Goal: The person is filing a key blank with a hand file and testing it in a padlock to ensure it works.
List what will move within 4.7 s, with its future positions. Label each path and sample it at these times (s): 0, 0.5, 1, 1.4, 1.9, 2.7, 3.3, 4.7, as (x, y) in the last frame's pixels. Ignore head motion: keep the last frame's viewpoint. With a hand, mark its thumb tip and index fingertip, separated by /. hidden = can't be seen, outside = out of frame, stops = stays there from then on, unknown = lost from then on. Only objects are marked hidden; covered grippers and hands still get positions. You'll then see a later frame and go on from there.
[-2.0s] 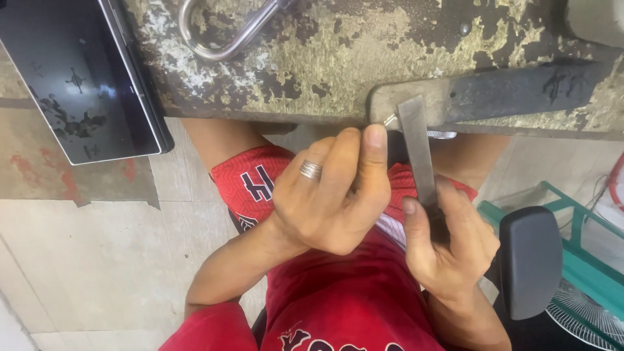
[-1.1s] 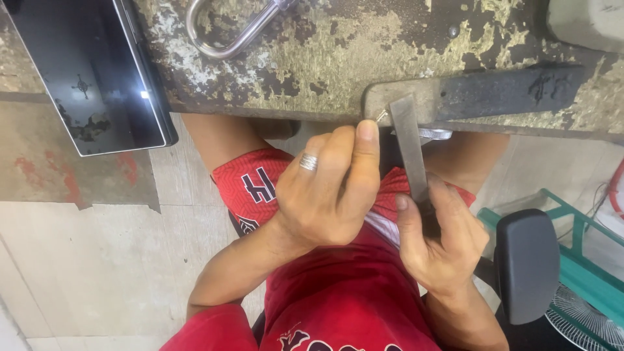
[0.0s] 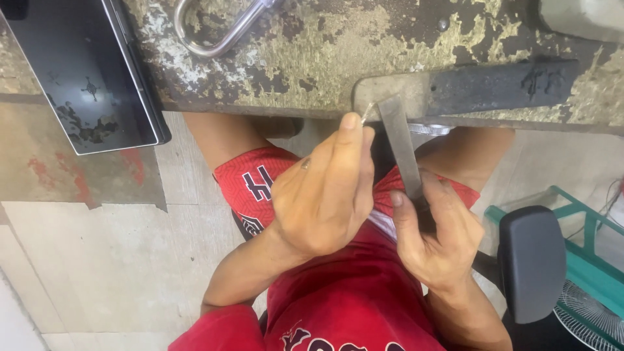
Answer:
small metal key blank: (364, 118) (370, 119) (373, 118) (367, 126) (376, 122) (375, 115) stops
flat hand file with black handle: (409, 174) (409, 173) (409, 176) (405, 175) (416, 177) (402, 187) (405, 190) (409, 142)
left hand: (368, 133)/(350, 121) (353, 145)/(355, 122) (355, 150)/(360, 120) (369, 140)/(351, 128) (369, 140)/(363, 132) (361, 135)/(359, 122) (360, 135)/(362, 119) (378, 151)/(360, 120)
right hand: (401, 191)/(413, 177) (405, 202)/(421, 176) (408, 212)/(423, 181) (405, 207)/(420, 180) (410, 218)/(427, 184) (407, 230)/(424, 193) (411, 233)/(428, 195) (408, 189)/(427, 154)

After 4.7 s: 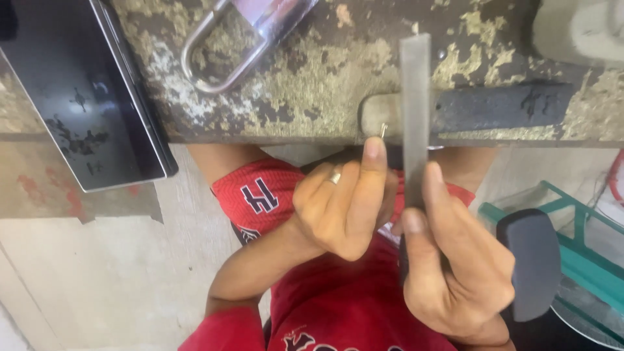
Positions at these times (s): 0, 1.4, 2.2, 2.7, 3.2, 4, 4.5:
flat hand file with black handle: (415, 161) (404, 199) (420, 198) (408, 212) (398, 148) (407, 193) (397, 161)
left hand: (386, 172)/(368, 143) (378, 169)/(369, 141) (371, 158)/(371, 141) (384, 157)/(370, 138) (392, 171)/(373, 137) (381, 159)/(373, 138) (391, 167)/(372, 140)
right hand: (415, 206)/(434, 173) (409, 228)/(415, 202) (426, 240)/(442, 211) (413, 250)/(424, 219) (409, 205)/(418, 176) (416, 231)/(430, 204) (403, 213)/(420, 182)

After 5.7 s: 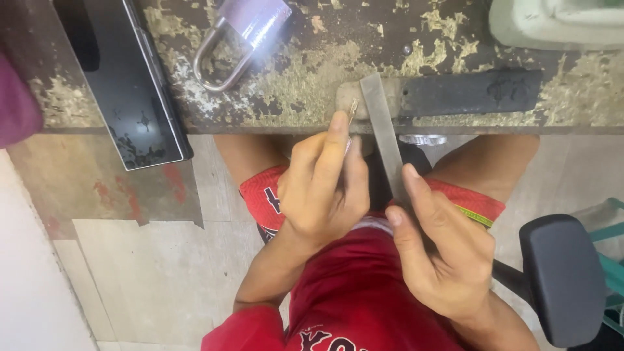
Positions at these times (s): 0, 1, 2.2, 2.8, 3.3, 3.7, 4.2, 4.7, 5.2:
small metal key blank: (350, 119) (359, 118) (355, 133) (356, 115) (358, 109) (355, 103) (352, 101) (353, 105) (358, 106)
flat hand file with black handle: (392, 161) (396, 163) (391, 170) (401, 192) (386, 164) (381, 164) (377, 139) (379, 160) (390, 133)
left hand: (347, 141)/(337, 122) (347, 138)/(348, 125) (352, 149)/(348, 134) (359, 127)/(348, 113) (351, 130)/(350, 114) (367, 140)/(347, 110) (361, 139)/(343, 111) (359, 136)/(344, 111) (366, 130)/(349, 111)
right hand: (396, 210)/(413, 173) (400, 212)/(417, 177) (399, 206)/(401, 168) (404, 232)/(419, 194) (395, 217)/(407, 177) (390, 217)/(395, 179) (382, 194)/(386, 158) (382, 195)/(388, 161) (395, 178)/(402, 140)

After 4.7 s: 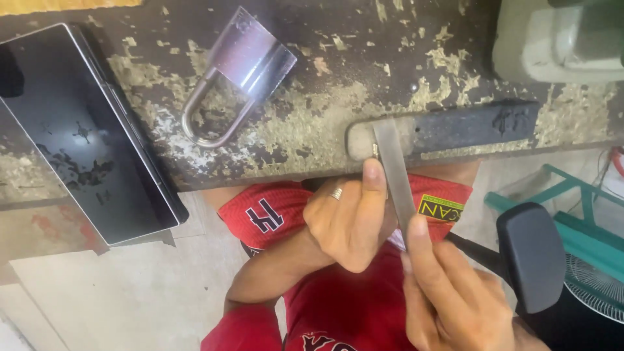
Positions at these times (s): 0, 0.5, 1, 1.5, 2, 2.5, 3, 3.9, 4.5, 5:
small metal key blank: (375, 156) (380, 155) (377, 153) (375, 153) (377, 158) (375, 154) (377, 154) (368, 171) (421, 210) (467, 228)
flat hand file with black handle: (403, 205) (410, 175) (408, 216) (406, 223) (406, 162) (401, 209) (388, 161) (500, 95) hidden hidden
left hand: (384, 186)/(369, 165) (388, 177)/(373, 163) (378, 178)/(369, 163) (377, 171)/(366, 164) (385, 179)/(371, 165) (390, 185)/(368, 165) (396, 184)/(370, 163) (376, 176)/(359, 165) (415, 224)/(420, 206) (457, 242)/(465, 223)
right hand: (408, 238)/(417, 209) (419, 219)/(429, 187) (418, 260)/(426, 231) (414, 262)/(420, 231) (418, 214)/(426, 183) (416, 256)/(425, 226) (412, 215)/(415, 178) (514, 223)/(510, 199) (521, 336)/(504, 339) (561, 231)/(560, 224)

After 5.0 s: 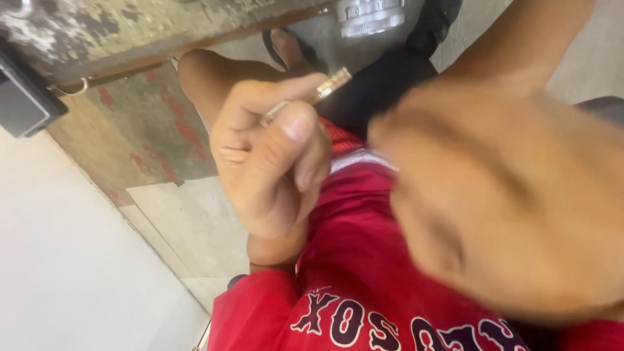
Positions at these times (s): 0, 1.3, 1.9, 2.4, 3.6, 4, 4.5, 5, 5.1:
small metal key blank: (314, 95) (328, 120) (320, 116) (316, 112) (322, 104) (324, 104) (314, 82) (377, 65) (382, 56)
left hand: (299, 116)/(309, 85) (332, 129)/(313, 103) (324, 124)/(305, 96) (323, 118)/(303, 88) (299, 95)/(312, 85) (315, 89)/(317, 78) (315, 96)/(310, 80) outside outside
right hand: (508, 98)/(504, 85) (357, 105)/(349, 84) (351, 107)/(339, 83) (347, 106)/(335, 83) (330, 105)/(330, 96) (328, 100)/(328, 97) (335, 90)/(335, 81) (391, 70)/(389, 56) (394, 75)/(396, 58)

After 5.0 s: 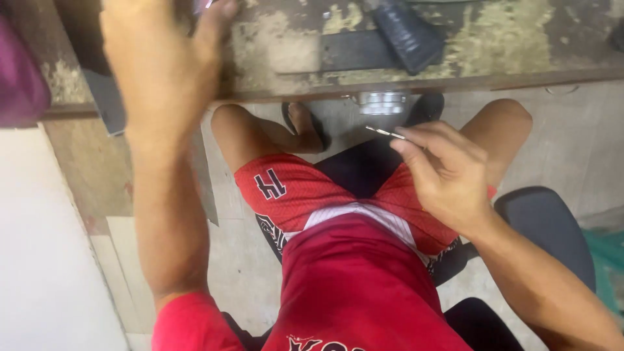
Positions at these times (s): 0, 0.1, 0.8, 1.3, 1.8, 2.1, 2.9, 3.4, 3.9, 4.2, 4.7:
small metal key blank: (389, 134) (393, 128) (391, 164) (379, 183) (372, 176) (372, 180) (374, 185) (373, 179) (376, 173) (380, 174) (390, 175)
silver padlock: (203, 6) outside (342, 182) (357, 177) (358, 174) (361, 179) (367, 178) (363, 175) (370, 174) (361, 164) (371, 180)
left hand: (222, 3)/outside outside (370, 176)/(356, 172) (388, 168)/(372, 168) (372, 152)/(360, 158) (369, 160)/(362, 162) (382, 166)/(368, 155) (371, 172)/(368, 164) (374, 158)/(369, 153) (371, 165)/(370, 157) (388, 180)/(392, 172)
right hand: (398, 138)/(397, 129) (400, 140)/(402, 131) (403, 165)/(403, 163) (390, 186)/(390, 180) (388, 177)/(383, 173) (381, 180)/(376, 182) (378, 174)/(380, 195) (377, 174)/(379, 186) (378, 159)/(376, 185) (372, 164)/(375, 155) (386, 175)/(386, 171)

